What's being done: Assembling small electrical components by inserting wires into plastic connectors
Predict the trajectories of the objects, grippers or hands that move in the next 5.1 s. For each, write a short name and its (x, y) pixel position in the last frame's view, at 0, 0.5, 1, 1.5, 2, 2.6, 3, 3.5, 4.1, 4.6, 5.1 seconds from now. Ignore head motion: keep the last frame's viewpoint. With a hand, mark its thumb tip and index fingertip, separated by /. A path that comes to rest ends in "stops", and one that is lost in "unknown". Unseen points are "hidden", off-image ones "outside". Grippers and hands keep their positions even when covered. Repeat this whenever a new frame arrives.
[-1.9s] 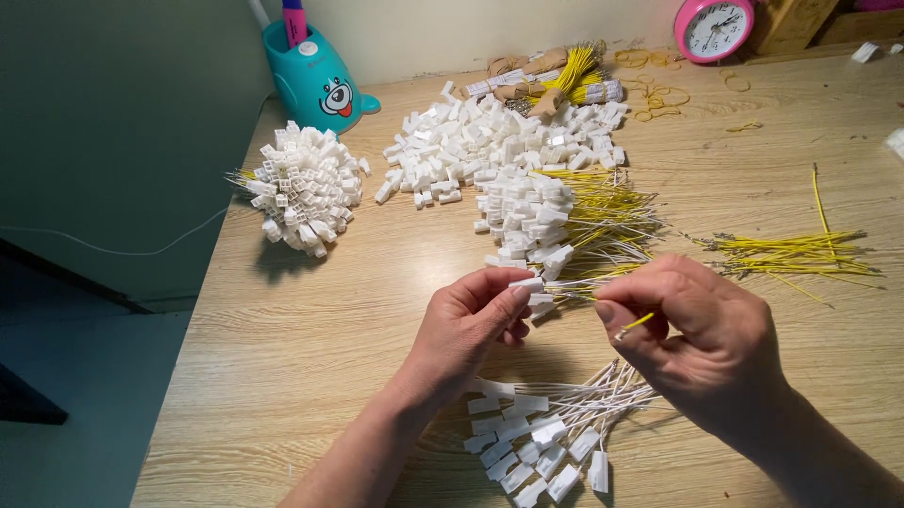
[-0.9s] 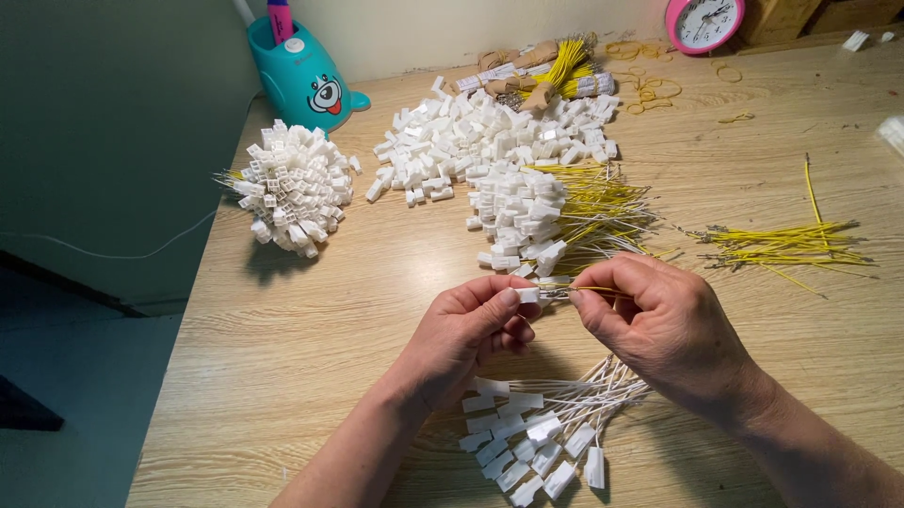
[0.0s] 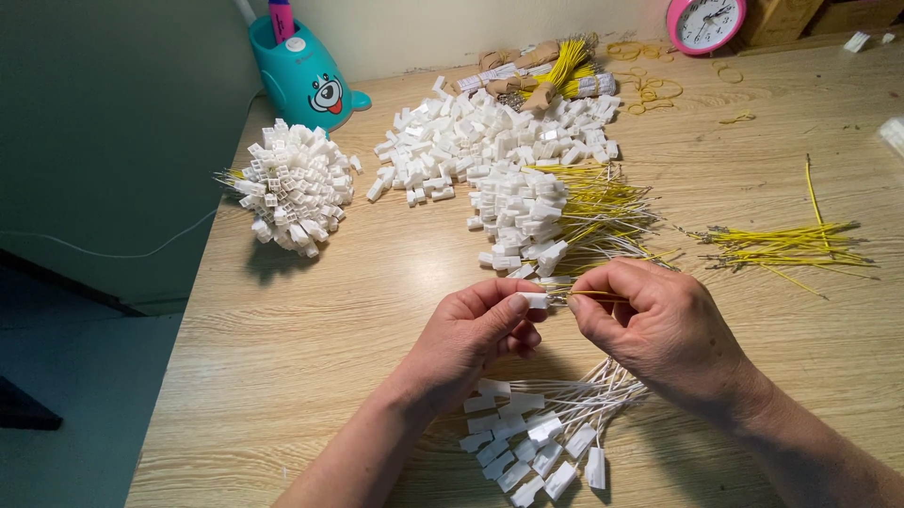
white connector with white wire: (534, 301) (527, 294) (529, 296) (533, 300) (539, 305) (540, 308) (539, 308) (538, 301) (539, 306) (528, 288) (530, 276)
left hand: (524, 301)/(542, 295) (518, 294)/(535, 290) (520, 297)/(535, 291) (523, 302)/(541, 298) (531, 305)/(545, 304) (535, 311)/(550, 307) (534, 309)/(548, 307) (529, 301)/(547, 299) (534, 306)/(549, 304) (522, 290)/(534, 279) (526, 281)/(519, 256)
right hand: (577, 303)/(579, 308) (578, 302)/(581, 311) (575, 302)/(578, 311) (574, 305)/(574, 309) (568, 307)/(567, 316) (565, 309)/(569, 312) (563, 311)/(564, 316) (570, 302)/(568, 303) (569, 307)/(567, 312) (581, 288)/(574, 290) (631, 239)/(627, 230)

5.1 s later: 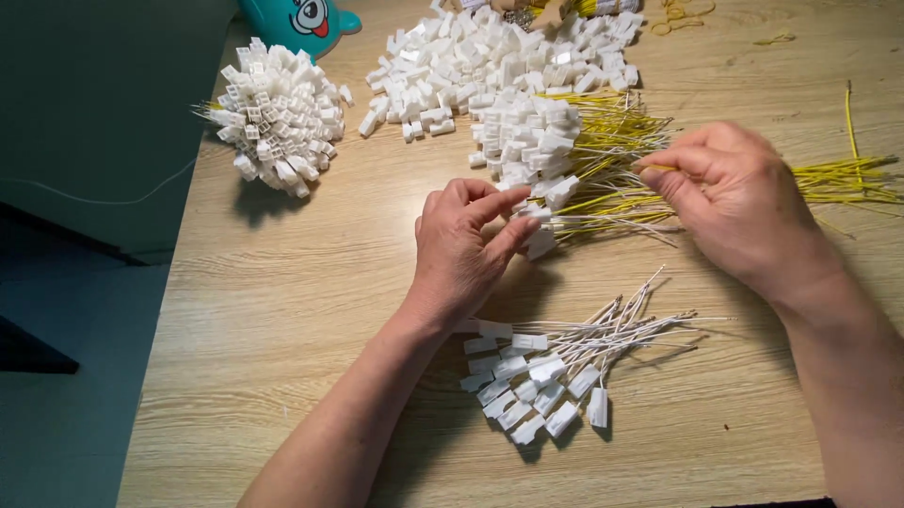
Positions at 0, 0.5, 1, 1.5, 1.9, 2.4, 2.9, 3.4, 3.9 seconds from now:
white connector with white wire: (535, 214) (566, 312) (567, 311) (556, 257) stops
white connector with white wire: (530, 341) (530, 341) (532, 345) (529, 263) (530, 254) (533, 245) (534, 242) (533, 249) (535, 252)
yellow wire with metal terminal: (607, 216) (628, 277) (614, 273) (610, 242) (610, 242) hidden hidden hidden hidden
yellow wire with metal terminal: hidden hidden hidden hidden (754, 126) (584, 243) (578, 240) (584, 243) (582, 252)
left hand: (531, 220)/(525, 192) (492, 344)/(501, 301) (534, 357)/(530, 340) (526, 270)/(530, 265) (526, 266)/(544, 245) (523, 246)/(540, 236) (520, 240)/(536, 230) (528, 249)/(541, 245) (527, 249)/(542, 243)
right hand: (650, 172)/(644, 162) (637, 195)/(664, 159) (594, 299)/(585, 279) (594, 238)/(596, 200) (750, 142)/(764, 124) (607, 245)/(593, 239) (592, 244)/(594, 240) (603, 247)/(606, 248) (601, 251)/(603, 254)

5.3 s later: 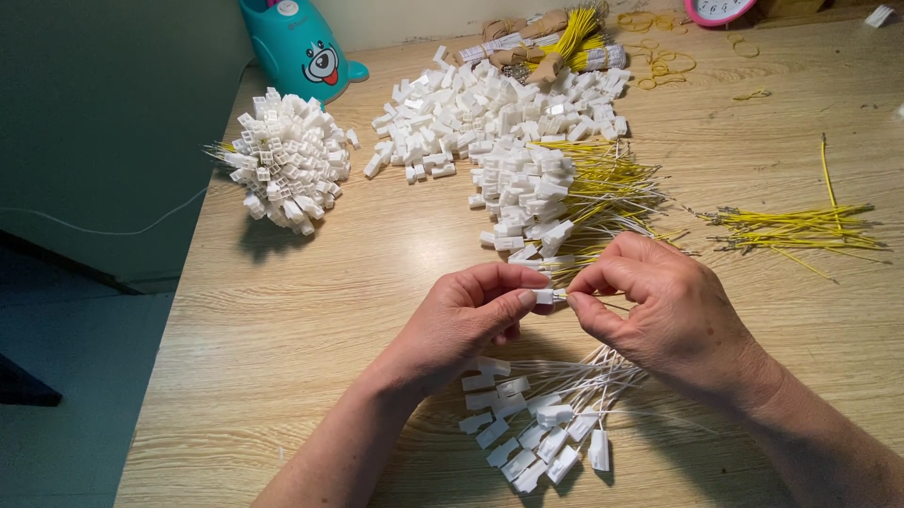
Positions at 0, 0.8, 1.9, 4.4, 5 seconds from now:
white connector with white wire: (541, 296) (541, 294) (551, 260) hidden hidden
white connector with white wire: hidden hidden (450, 351) (499, 297) (517, 268)
yellow wire with metal terminal: (593, 296) (593, 298) (584, 254) hidden hidden
left hand: (532, 297)/(546, 285) (533, 295)/(545, 283) (499, 300)/(501, 282) (503, 302)/(506, 292) (510, 254)/(517, 264)
right hand: (577, 294)/(577, 297) (569, 294)/(570, 296) (583, 254)/(575, 238) (874, 82)/(851, 81) (573, 278)/(567, 271)

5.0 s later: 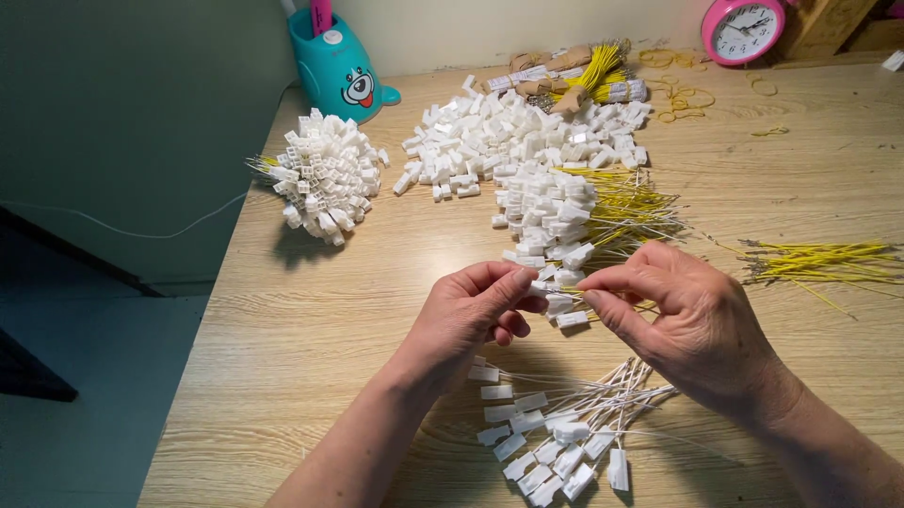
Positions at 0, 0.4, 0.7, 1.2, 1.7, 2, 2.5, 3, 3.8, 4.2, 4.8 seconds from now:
white connector with white wire: (537, 286) (536, 288) (534, 288) (535, 292) (542, 296) (540, 295) (544, 297) (550, 301) (578, 254) (586, 250) hidden
yellow wire with metal terminal: (576, 291) (579, 286) (579, 287) (578, 288) (579, 291) (577, 294) (575, 295) (573, 303) (626, 264) hidden hidden
small bunch of yellow wires: hidden hidden hidden hidden hidden hidden hidden hidden hidden (860, 257) (781, 251)
left hand: (530, 272)/(535, 283) (529, 271)/(536, 287) (528, 271)/(536, 285) (525, 272)/(539, 284) (531, 276)/(542, 291) (529, 273)/(539, 288) (532, 278)/(543, 293) (537, 281)/(544, 299) (523, 287)/(526, 268) (463, 362)/(487, 343) (461, 363)/(477, 360)
right hand: (591, 298)/(585, 291) (591, 291)/(590, 297) (593, 291)/(591, 294) (591, 287)/(592, 291) (588, 289)/(589, 293) (581, 297)/(586, 297) (578, 301)/(583, 300) (573, 301)/(581, 306) (598, 269)/(598, 258) (683, 222)/(673, 209) (783, 240)/(782, 247)

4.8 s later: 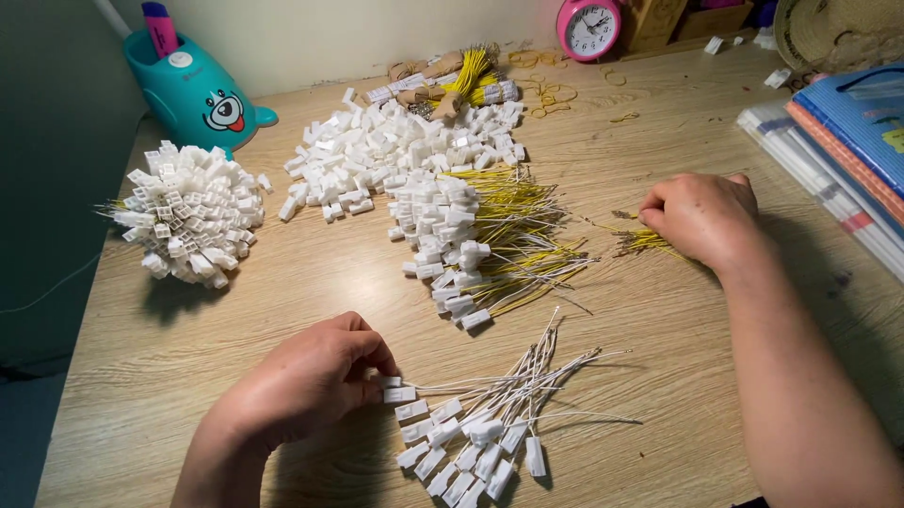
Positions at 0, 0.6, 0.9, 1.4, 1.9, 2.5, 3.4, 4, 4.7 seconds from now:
white connector with white wire: (388, 381) (392, 319) (415, 306) (455, 319) (450, 325) (444, 315) (434, 302) (441, 304) (445, 306)
small bunch of yellow wires: (643, 223) (688, 138) (652, 127) (470, 292) (455, 310) (450, 303) (570, 213) (496, 287) (499, 287)
left hand: (374, 386)/(391, 380) (395, 330)/(401, 321) (412, 314)/(424, 298) (456, 314)/(461, 307) (454, 310)/(455, 307) (444, 303)/(447, 311) (440, 305)/(445, 285) (443, 308)/(449, 292) (445, 310)/(451, 293)
right hand: (645, 213)/(646, 219) (696, 142)/(700, 136) (656, 141)/(650, 138) (488, 306)/(464, 295) (474, 322)/(469, 324) (466, 312)/(460, 311) (569, 232)/(569, 230) (494, 293)/(497, 302) (496, 294)/(499, 303)

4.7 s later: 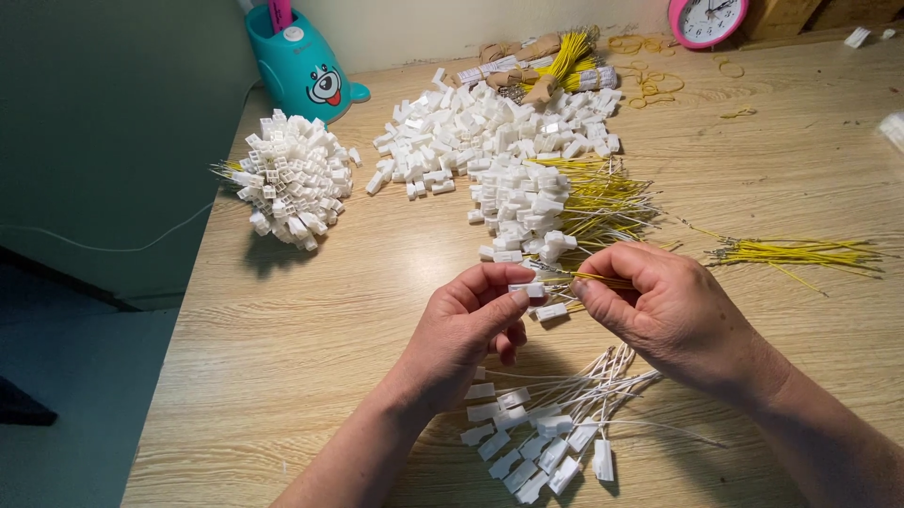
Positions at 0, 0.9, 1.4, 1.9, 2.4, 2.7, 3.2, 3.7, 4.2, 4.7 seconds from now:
white connector with white wire: (528, 291) (532, 292) (535, 293) (538, 297) (546, 303) (537, 291) (531, 280) hidden hidden hidden
white connector with white wire: (480, 391) (480, 391) (480, 391) (480, 391) (480, 391) (480, 391) (480, 391) (480, 391) (469, 371) (503, 300)
small bunch of yellow wires: (593, 278) (585, 279) (582, 281) (581, 289) (580, 290) (578, 275) (581, 266) (564, 282) (594, 263) (607, 250)
left hand: (528, 295)/(533, 279) (528, 298)/(534, 283) (527, 295)/(535, 282) (529, 300)/(533, 290) (536, 306)/(540, 298) (529, 293)/(536, 275) (525, 291)/(517, 259) (528, 291)/(532, 286) (453, 372)/(471, 354) (493, 298)/(498, 291)
right hand: (581, 286)/(582, 296) (572, 290)/(573, 295) (567, 293)/(564, 296) (566, 300)/(567, 306) (567, 302)/(567, 306) (574, 278)/(570, 276) (584, 276)/(572, 269) (563, 296)/(551, 287) (577, 273)/(577, 270) (591, 262)/(587, 248)

